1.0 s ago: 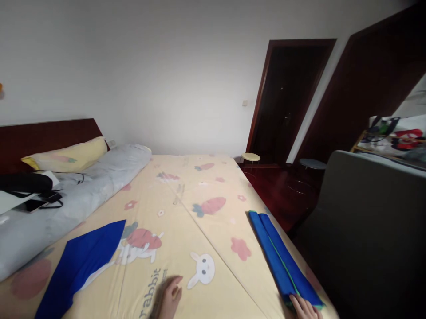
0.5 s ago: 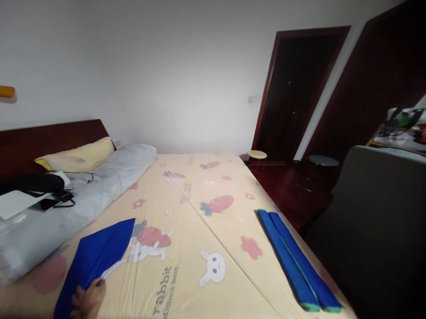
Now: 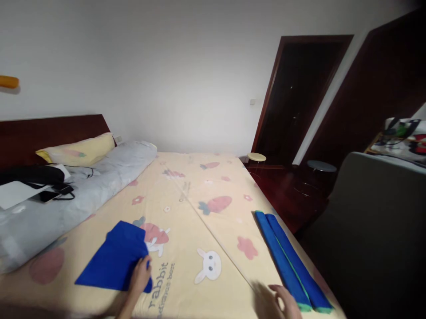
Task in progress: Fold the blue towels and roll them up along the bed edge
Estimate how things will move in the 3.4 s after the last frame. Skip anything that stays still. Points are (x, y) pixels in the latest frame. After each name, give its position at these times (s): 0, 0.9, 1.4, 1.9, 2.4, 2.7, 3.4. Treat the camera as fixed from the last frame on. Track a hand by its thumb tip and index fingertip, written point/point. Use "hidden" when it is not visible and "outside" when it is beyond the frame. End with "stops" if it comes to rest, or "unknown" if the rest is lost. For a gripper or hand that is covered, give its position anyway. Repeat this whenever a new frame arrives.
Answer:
dark blue towel: (118, 260) (183, 273) (184, 273) (211, 272) (207, 273) (207, 270) (203, 266)
left hand: (148, 265)/(153, 261) (206, 273)/(208, 278) (201, 263)/(200, 277) (149, 247)/(152, 250) (137, 262)/(140, 261) (164, 256)/(162, 245) (141, 240)/(142, 239)
right hand: (273, 297)/(269, 290) (214, 274)/(215, 278) (210, 274)/(214, 281) (271, 258)/(270, 263) (266, 262)/(265, 258) (254, 257)/(254, 254) (255, 251)/(253, 253)

